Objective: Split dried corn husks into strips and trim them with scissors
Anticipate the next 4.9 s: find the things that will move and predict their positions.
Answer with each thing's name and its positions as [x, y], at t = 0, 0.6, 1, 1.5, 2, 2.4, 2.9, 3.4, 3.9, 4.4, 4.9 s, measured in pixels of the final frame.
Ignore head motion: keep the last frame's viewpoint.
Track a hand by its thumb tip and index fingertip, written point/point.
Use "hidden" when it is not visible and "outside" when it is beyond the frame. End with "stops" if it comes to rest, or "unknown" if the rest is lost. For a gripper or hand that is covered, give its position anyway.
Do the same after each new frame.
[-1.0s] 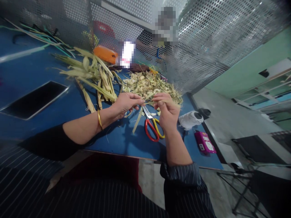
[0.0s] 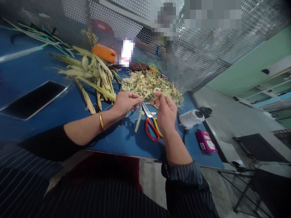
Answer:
right hand: [163, 95]/[154, 95] [150, 101]/[149, 103] [149, 102]/[150, 108] [150, 102]/[150, 106] [149, 103]/[150, 106] [148, 104]/[149, 107] [148, 104]/[149, 108] [150, 103]/[150, 107] stops

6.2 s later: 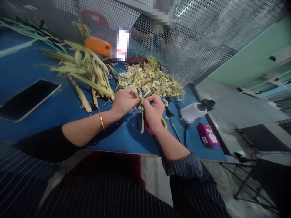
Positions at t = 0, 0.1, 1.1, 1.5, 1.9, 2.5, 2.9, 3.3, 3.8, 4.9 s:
pale green corn husk strip: [141, 101] [141, 101] [141, 103] [146, 108] [146, 112] [145, 106] [142, 101] [134, 103] [129, 107] [135, 93]
left hand: [139, 100]/[137, 99] [139, 101]/[137, 99] [140, 104]/[143, 93] [143, 112]/[146, 113] [144, 115]/[148, 115] [149, 109]/[146, 113] [144, 100]/[142, 103] [141, 95]/[139, 98] [141, 97]/[135, 100] [137, 89]/[140, 92]
right hand: [147, 101]/[148, 105] [146, 101]/[147, 105] [144, 100]/[144, 102] [147, 95]/[147, 99] [163, 87]/[163, 95] [163, 85]/[158, 89] [147, 97]/[147, 101] [140, 104]/[135, 101] [132, 109]/[128, 106] [140, 98]/[141, 99]

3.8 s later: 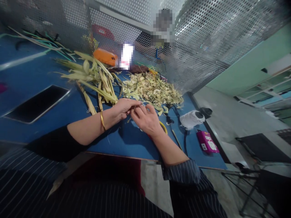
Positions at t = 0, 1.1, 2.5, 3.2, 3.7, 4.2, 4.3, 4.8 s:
pale green corn husk strip: [132, 113] [138, 100] [144, 111] [143, 105] [140, 99] [142, 100] [142, 100] [138, 100]
left hand: [143, 103]/[138, 106] [140, 97]/[142, 99] [148, 115]/[145, 120] [145, 103]/[145, 107] [144, 99]/[145, 101] [144, 102]/[145, 103] [144, 102]/[146, 103] [138, 96]/[139, 96]
right hand: [135, 114]/[131, 112] [143, 105]/[144, 106] [144, 106]/[145, 108] [154, 99]/[152, 106] [149, 104]/[149, 104] [138, 107]/[138, 110] [138, 107]/[139, 109] [143, 109]/[144, 117]

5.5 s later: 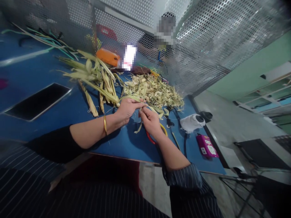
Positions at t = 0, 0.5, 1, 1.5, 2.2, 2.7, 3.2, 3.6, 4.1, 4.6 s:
pale green corn husk strip: [142, 105] [141, 100] [145, 107] [142, 103] [140, 100] [140, 104] [148, 102] [144, 101] [140, 101] [141, 103]
left hand: [148, 105]/[147, 104] [146, 100]/[145, 101] [148, 112]/[148, 113] [145, 100]/[145, 104] [141, 94]/[141, 97] [145, 101]/[145, 103] unknown
right hand: [140, 111]/[141, 118] [148, 107]/[148, 109] [150, 106]/[150, 109] [156, 103]/[153, 101] [158, 105]/[154, 106] [141, 106]/[138, 109] [151, 95]/[152, 97] [147, 100]/[145, 103] [144, 104]/[144, 107] [146, 104]/[143, 102]

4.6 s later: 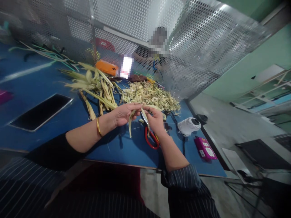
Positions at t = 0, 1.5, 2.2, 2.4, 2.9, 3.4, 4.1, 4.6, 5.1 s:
pale green corn husk strip: [139, 110] [135, 111] [137, 109] [136, 113] [142, 116] [139, 117] [134, 112] [144, 113] [146, 113]
left hand: [143, 106]/[141, 107] [139, 106]/[138, 107] [138, 107]/[139, 107] [138, 108]/[138, 108] [147, 118]/[146, 122] [144, 118]/[142, 120] [140, 109]/[141, 109] [143, 109]/[145, 112] [147, 111]/[147, 111]
right hand: [144, 110]/[141, 109] [140, 113]/[141, 120] [142, 113]/[142, 119] [139, 117]/[142, 122] [145, 111]/[143, 113] [143, 117]/[143, 120] [135, 124]/[130, 120] [149, 110]/[149, 116] [149, 110]/[151, 117]

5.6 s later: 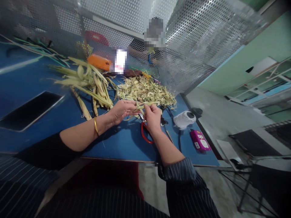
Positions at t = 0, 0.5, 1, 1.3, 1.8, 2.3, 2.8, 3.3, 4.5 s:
pale green corn husk strip: [140, 107] [140, 106] [132, 107] [138, 107] [141, 109] [137, 105] [135, 107] [137, 109] [136, 110]
left hand: [139, 109]/[142, 107] [142, 107]/[139, 106] [135, 102]/[135, 100] [138, 109]/[140, 107] [141, 113]/[141, 113] [137, 105]/[135, 105] [139, 105]/[138, 105] [139, 108]/[136, 105] [134, 109]/[135, 103]
right hand: [145, 104]/[147, 111] [143, 104]/[146, 111] [137, 113]/[132, 110] [141, 107]/[139, 108] [144, 104]/[144, 109] [140, 109]/[140, 109] [145, 103]/[142, 105] [148, 104]/[144, 108] [141, 114]/[142, 116]

